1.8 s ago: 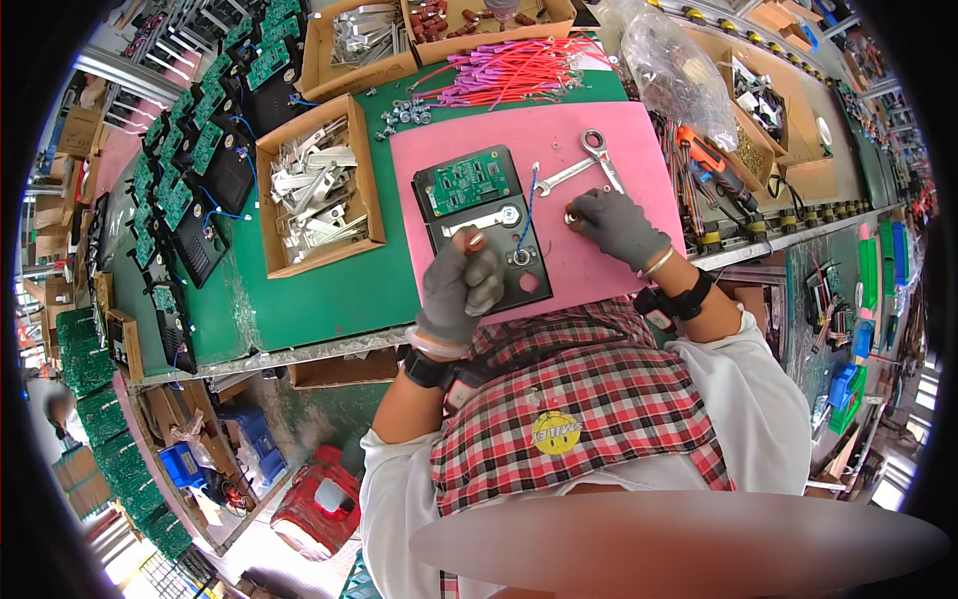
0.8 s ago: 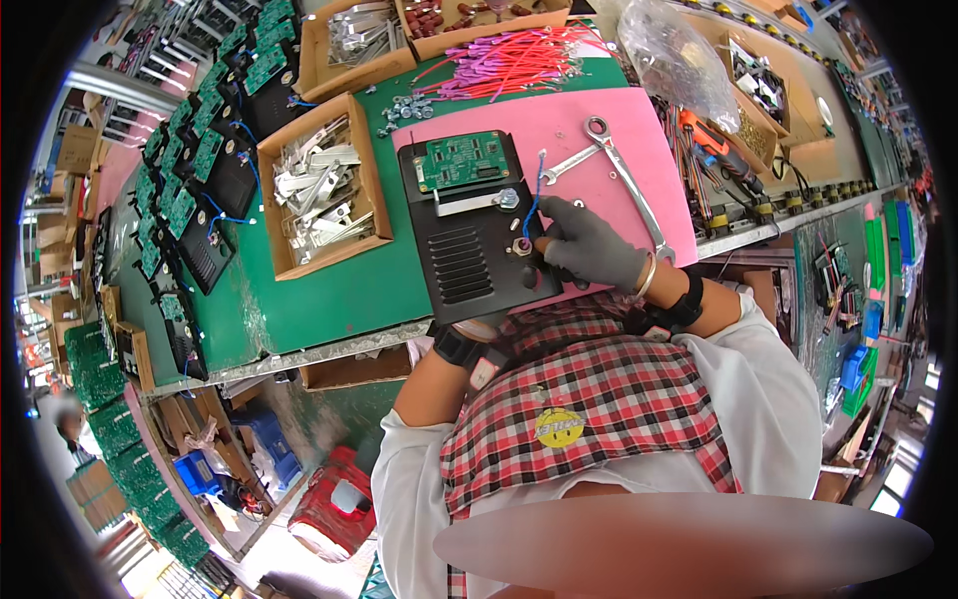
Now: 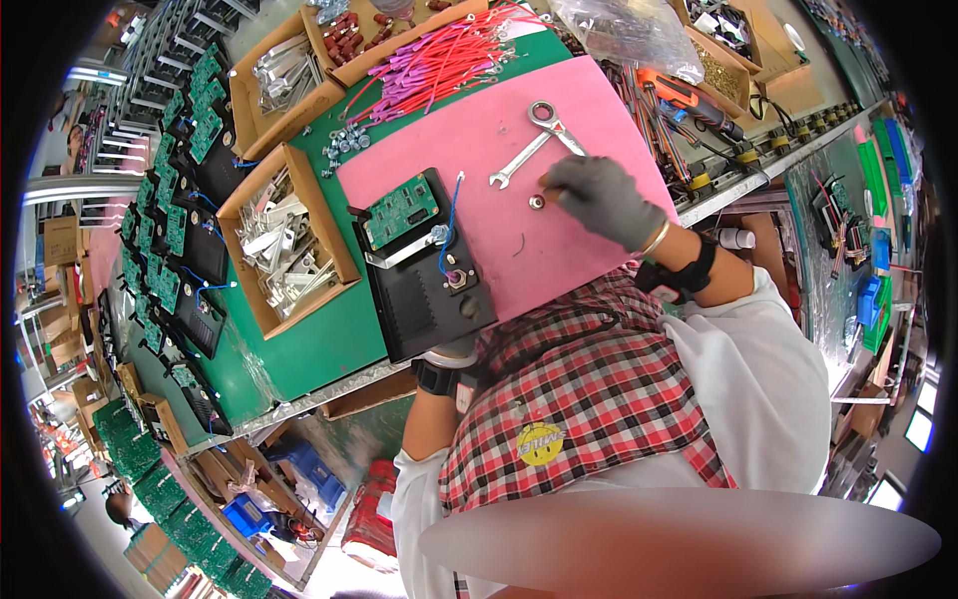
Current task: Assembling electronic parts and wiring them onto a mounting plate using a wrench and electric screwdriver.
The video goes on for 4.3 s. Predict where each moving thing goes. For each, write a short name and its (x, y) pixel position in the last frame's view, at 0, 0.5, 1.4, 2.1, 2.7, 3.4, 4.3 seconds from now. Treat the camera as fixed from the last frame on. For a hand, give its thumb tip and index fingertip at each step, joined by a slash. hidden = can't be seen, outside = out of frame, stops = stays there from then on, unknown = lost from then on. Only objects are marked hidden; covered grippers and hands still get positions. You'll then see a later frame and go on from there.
left hand: (423, 286)/(442, 267) (428, 277)/(455, 253) (452, 272)/(473, 260) (455, 265)/(475, 259) (465, 326)/(473, 265) (469, 315)/(469, 272) (464, 305)/(463, 260)
right hand: (548, 198)/(543, 185) (545, 208)/(535, 200) (461, 248)/(447, 248) (463, 245)/(456, 246) (472, 244)/(462, 240) (482, 240)/(471, 238) (484, 241)/(473, 246)

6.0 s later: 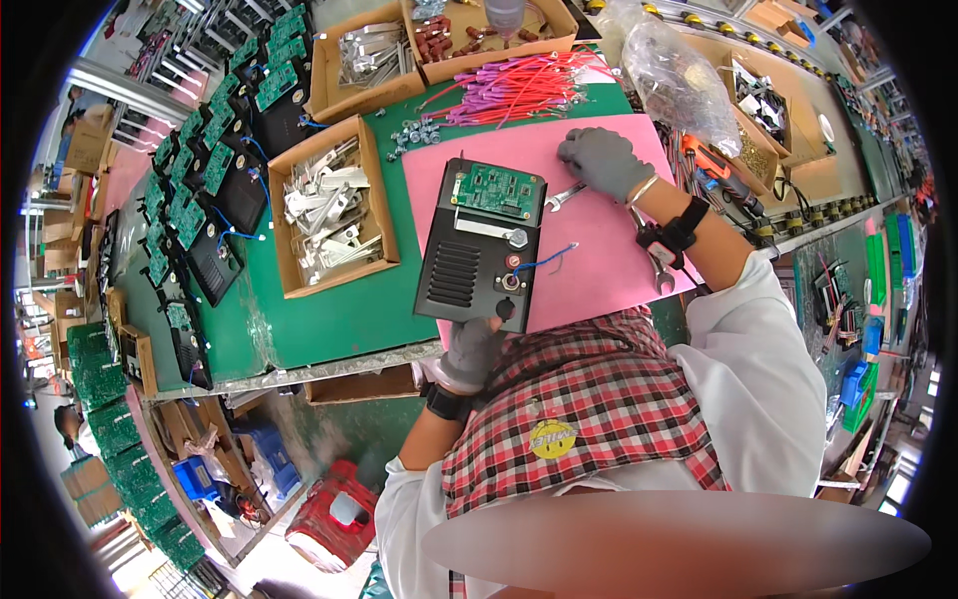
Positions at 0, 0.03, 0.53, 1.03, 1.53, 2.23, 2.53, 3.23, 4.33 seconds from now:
right hand: (572, 161)/(569, 158) (573, 161)/(571, 158) (525, 255)/(519, 252) (506, 256)/(525, 236) (511, 255)/(531, 242) (521, 253)/(531, 249) (521, 247)/(526, 239) (525, 244)/(520, 245) (529, 253)/(517, 243)

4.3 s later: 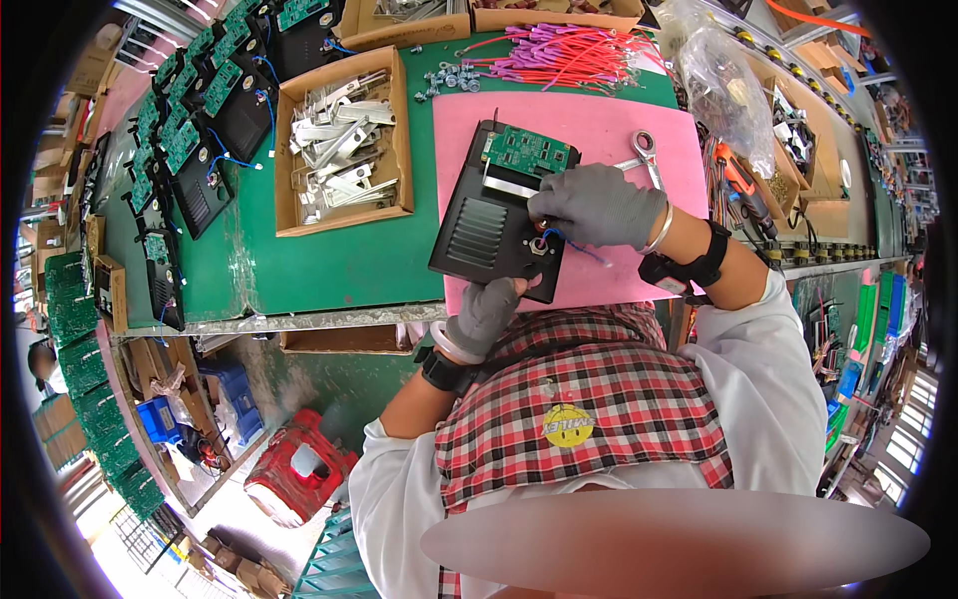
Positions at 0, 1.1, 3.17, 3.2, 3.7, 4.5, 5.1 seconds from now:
left hand: (514, 281)/(520, 247) (520, 287)/(527, 266) (512, 281)/(521, 262) (511, 282)/(520, 262) (518, 287)/(521, 266) (499, 282)/(508, 235) (493, 280)/(502, 236)

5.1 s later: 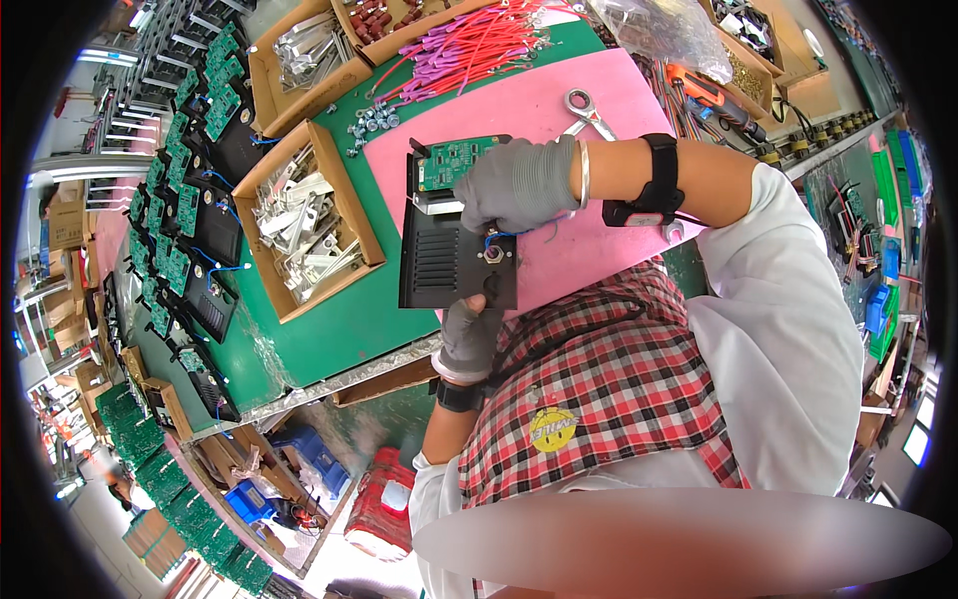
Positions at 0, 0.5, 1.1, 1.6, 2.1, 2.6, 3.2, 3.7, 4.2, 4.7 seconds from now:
black mounting plate with green circuit board: (461, 226) (458, 226) (458, 224) (459, 223) (456, 225) (471, 220) (444, 217) (438, 225) (442, 212) (481, 201)
red terminal connector: hidden hidden hidden hidden hidden (509, 226) (484, 220) (479, 227) hidden hidden
left hand: (474, 298)/(474, 251) (476, 295)/(477, 254) (473, 296)/(478, 252) (474, 295)/(480, 253) (481, 293)/(490, 239) (521, 291)/(515, 281) (523, 304)/(497, 263) (529, 315)/(511, 278) (535, 307)/(511, 273) (564, 295)/(519, 235)
right hand: (503, 228)/(491, 226) (500, 229)/(495, 228) (499, 228)/(489, 226) (498, 225)/(492, 224) (503, 222)/(500, 219) (517, 227)/(507, 222) (501, 227)/(476, 210) (494, 233)/(473, 216) (509, 240)/(477, 226) (496, 234)/(475, 217)

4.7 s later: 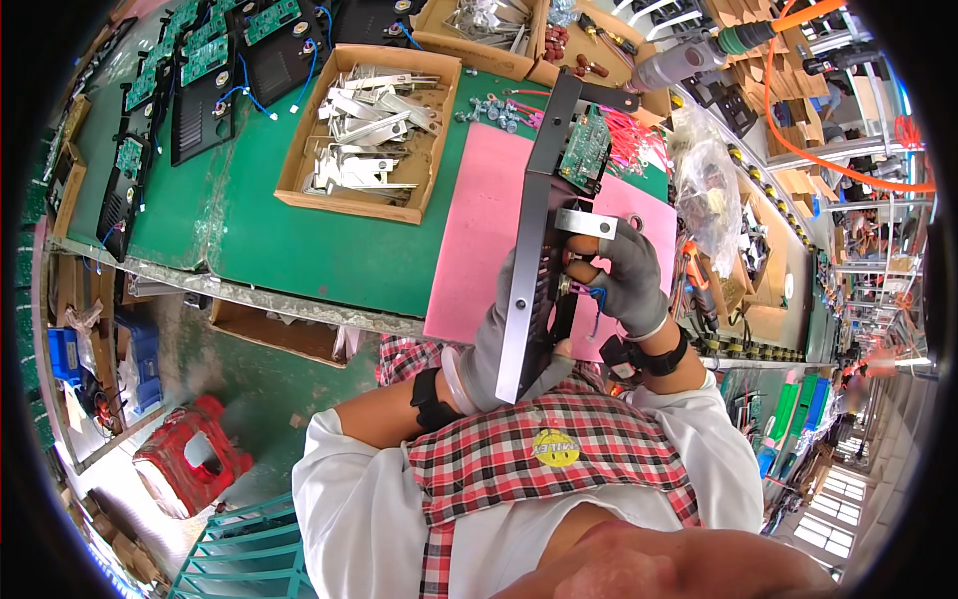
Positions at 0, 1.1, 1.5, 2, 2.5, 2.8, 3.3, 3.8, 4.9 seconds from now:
black mounting plate with green circuit board: (557, 240) (528, 225) (513, 236) (512, 237) (507, 237) (504, 235) (505, 233) (510, 234) (517, 235)
small open-end wrench: (605, 239) (605, 239) (605, 239) (584, 244) (586, 241) (591, 219) (569, 244) (552, 244) (583, 259)
red terminal connector: hidden (559, 254) (535, 263) (534, 256) (531, 255) (534, 250) (535, 245) (540, 248) (548, 246)
small metal nut: hidden (558, 254) (535, 263) (534, 256) (531, 255) (534, 250) (535, 245) hidden (548, 246)
left hand: (569, 350)/(568, 284) (538, 340)/(545, 309) (504, 308)/(520, 282) (496, 300)/(506, 270) (472, 246)/(483, 242) (465, 263)/(474, 247) (471, 261)/(478, 255) (474, 261)/(483, 251) (479, 269)/(486, 241)
right hand: (564, 271)/(571, 248) (568, 272)/(571, 250) (643, 276)/(651, 272) (597, 247)/(595, 237) (593, 243)/(591, 233) (596, 232)/(593, 213) (592, 250)/(581, 241) (571, 237)/(576, 234) (576, 267)/(579, 273)

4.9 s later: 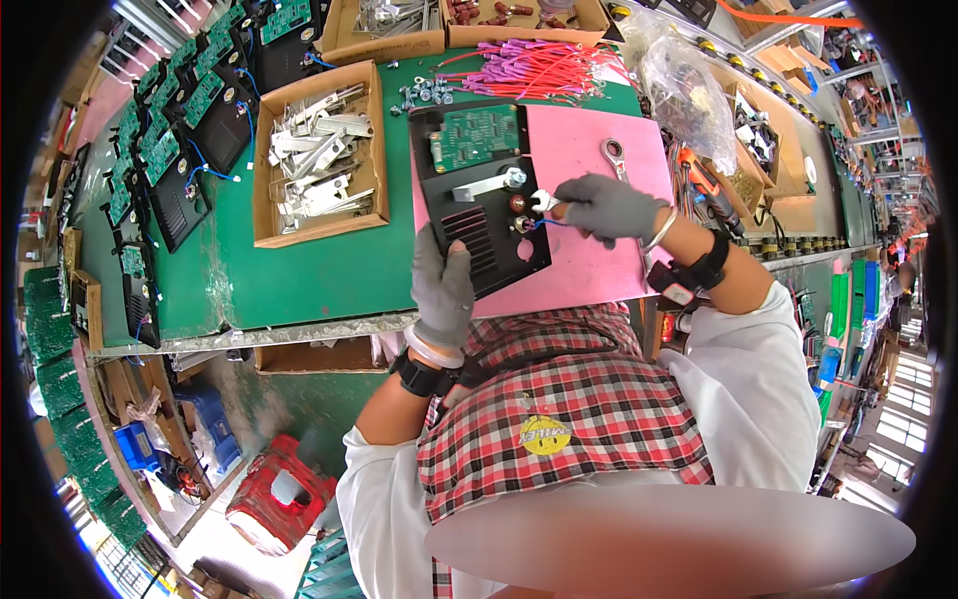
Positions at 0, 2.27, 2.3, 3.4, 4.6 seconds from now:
black mounting plate with green circuit board: (482, 202) (448, 172) (447, 170) (462, 177) (476, 180)
small open-end wrench: (563, 202) (541, 178) (541, 176) (546, 183) (540, 201)
red terminal connector: (516, 202) (506, 172) (507, 170) (509, 178) hidden
small metal nut: (516, 202) (509, 172) (510, 170) hidden hidden
left hand: (455, 247)/(454, 218) (441, 249)/(431, 212) (440, 249)/(430, 210) (444, 248)/(435, 221) (459, 253)/(444, 210)
right hand: (555, 213)/(565, 218) (544, 185)/(548, 197) (541, 186)/(543, 201) (547, 196)/(551, 209) (542, 203)/(540, 175)

